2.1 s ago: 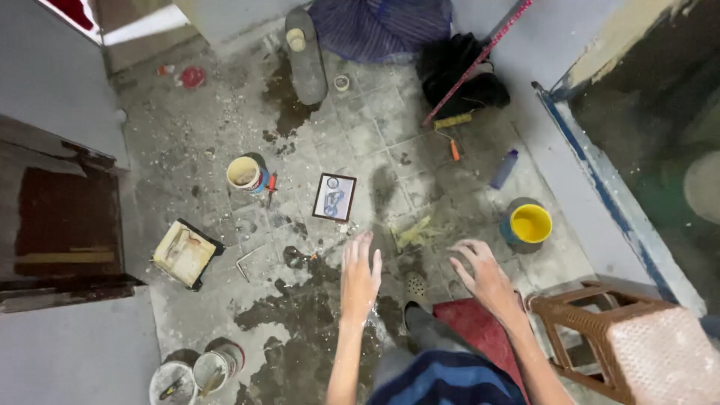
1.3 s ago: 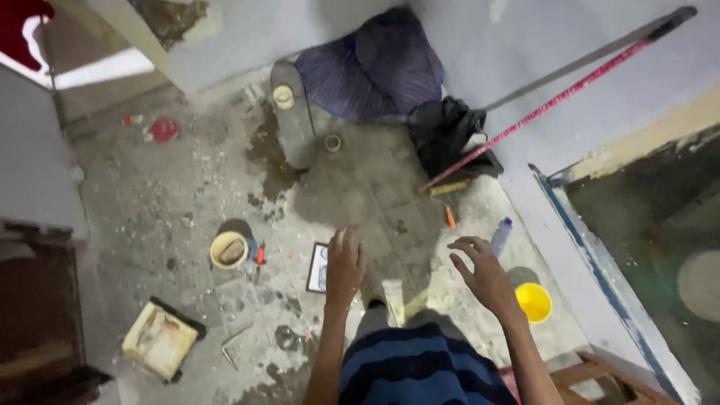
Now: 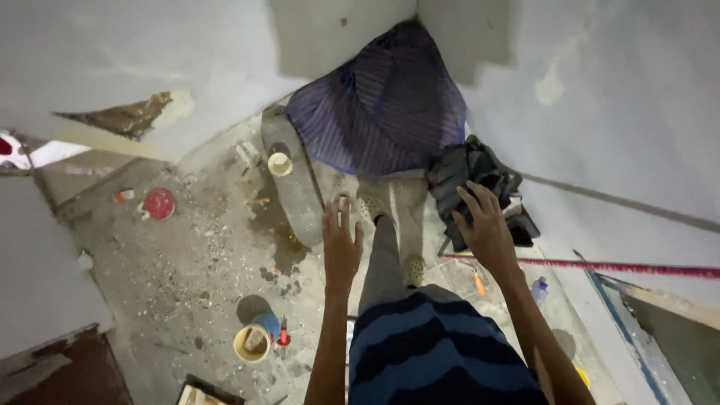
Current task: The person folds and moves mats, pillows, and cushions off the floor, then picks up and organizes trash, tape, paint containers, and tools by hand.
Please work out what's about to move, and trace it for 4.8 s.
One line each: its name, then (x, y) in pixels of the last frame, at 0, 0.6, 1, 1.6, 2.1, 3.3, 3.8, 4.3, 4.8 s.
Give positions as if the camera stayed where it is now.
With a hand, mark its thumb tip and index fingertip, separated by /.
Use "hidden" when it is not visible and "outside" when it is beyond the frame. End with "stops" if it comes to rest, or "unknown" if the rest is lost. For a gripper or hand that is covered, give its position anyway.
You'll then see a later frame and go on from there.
blue striped woven mat: (380, 107) (380, 107) (380, 107) (379, 143) (366, 80) outside outside (490, 34) outside
left hand: (358, 223)/(346, 199) (349, 120)/(341, 105) (364, 143)/(358, 133) (366, 154)/(361, 149) (359, 126)/(352, 121) (351, 37)/(343, 22) (372, 46)/(366, 6) (367, 33)/(369, 15) outside
right hand: (453, 215)/(460, 189) (426, 114)/(433, 95) (410, 152)/(414, 142) (407, 145)/(410, 140) (403, 98)/(407, 99) (507, 6)/(510, 1) outside outside outside

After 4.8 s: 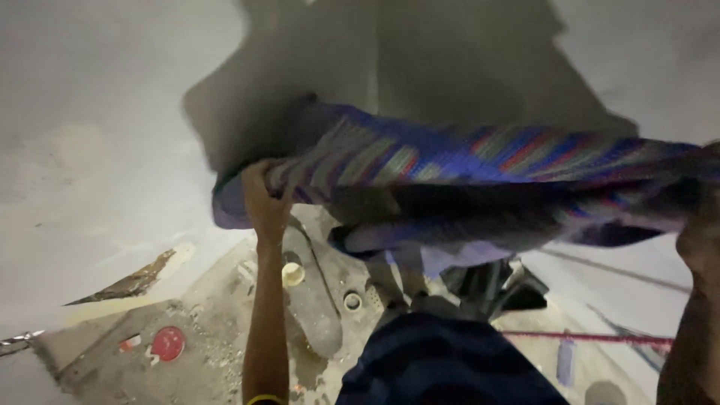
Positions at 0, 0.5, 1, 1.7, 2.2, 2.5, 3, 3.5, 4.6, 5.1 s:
blue striped woven mat: (461, 180) (434, 182) (396, 182) (455, 204) (489, 217) (483, 213) (457, 202) (453, 195) (460, 241) (439, 276)
left hand: (286, 177)/(278, 164) (281, 153)/(268, 151) (377, 182)/(370, 200) (453, 221)/(429, 232) (420, 191)/(446, 181) (417, 212)/(434, 210) (382, 154)/(406, 143) (387, 131)/(411, 118) (365, 179)/(367, 163) (319, 168)/(323, 173)
right hand: (662, 179)/(661, 167) (589, 130)/(595, 125) (432, 202)/(440, 185) (468, 260)/(468, 224) (504, 276)/(482, 237) (509, 287)/(519, 257) (505, 255)/(517, 239) (522, 268)/(532, 253) (518, 351)/(529, 329) outside

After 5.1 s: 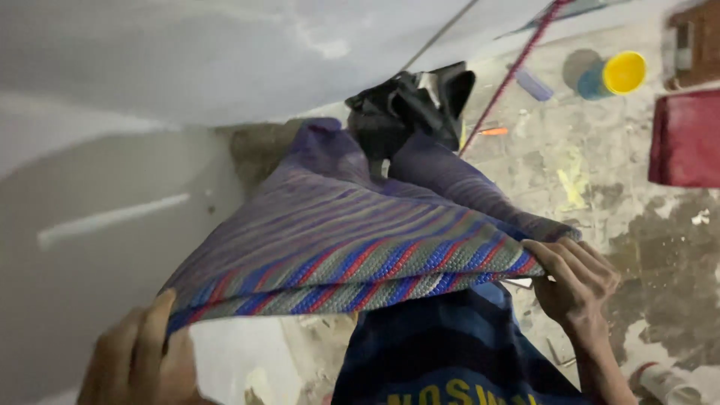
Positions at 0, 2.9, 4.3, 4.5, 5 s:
blue striped woven mat: (354, 242) outside outside outside (692, 193)

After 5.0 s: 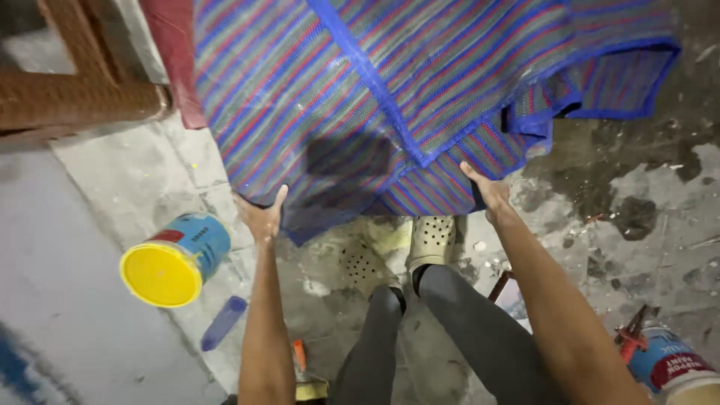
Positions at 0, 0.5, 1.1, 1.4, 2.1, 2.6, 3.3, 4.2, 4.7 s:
blue striped woven mat: (388, 101) (406, 106) (488, 44) outside (429, 25) (443, 6) outside (364, 49) (400, 53)
left hand: (285, 189)/(230, 189) (279, 221)/(261, 223) (177, 12)/outside (370, 106)/(346, 69) (317, 69)/(231, 11) (324, 62)/(270, 28) (320, 1)/outside (282, 66)/(246, 74) (257, 127)/(241, 136)
right hand: (464, 166)/(484, 165) (488, 201)/(514, 191) outside (567, 104)/(609, 48) (573, 133)/(613, 157) (602, 114)/(622, 108) (325, 96)/(321, 78) (453, 65)/(471, 58) (558, 16)/(572, 4)

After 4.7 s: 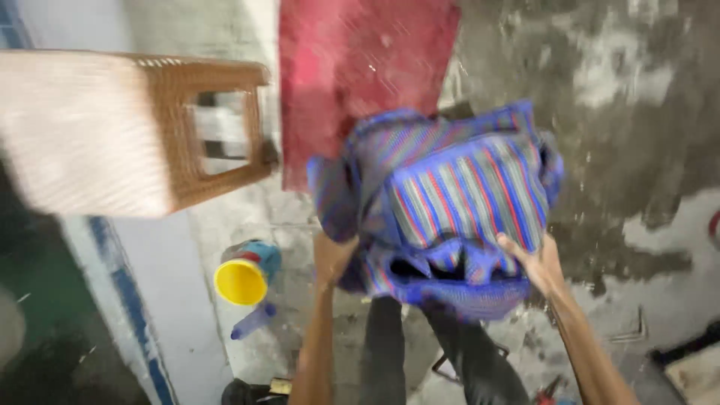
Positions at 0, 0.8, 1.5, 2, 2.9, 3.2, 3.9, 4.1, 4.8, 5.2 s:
blue striped woven mat: (433, 208) outside (14, 167) outside (28, 207) stops
red patterned folded mat: (366, 62) (366, 62) (366, 62) (366, 62) (366, 62) (366, 62) (373, 97) (376, 100) (416, 96) (464, 173)
left hand: (359, 236)/(342, 230) outside (121, 268)/(138, 295) (74, 187)/(19, 216) (393, 242)/(376, 256) (366, 189)/(354, 206) (380, 177)/(369, 199) (381, 181)/(383, 193) (445, 215)/(466, 243) outside

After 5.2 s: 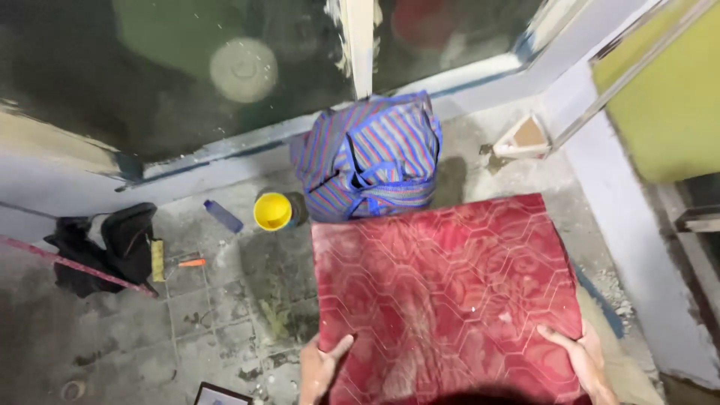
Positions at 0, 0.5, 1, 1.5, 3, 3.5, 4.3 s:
red patterned folded mat: (448, 306) (418, 176) (381, 139) (383, 139) (368, 145) stops
left hand: (351, 339)/(343, 333) (287, 219)/(282, 217) (325, 168)/(304, 162) (359, 195)/(346, 177) (520, 264)/(518, 231) (586, 290)/(589, 276) (554, 285)/(568, 258)
right hand: (542, 328)/(550, 308) (546, 181)/(552, 161) (472, 141)/(476, 114) (423, 182)/(420, 158) (666, 354)/(679, 344) outside (642, 368)/(671, 363)

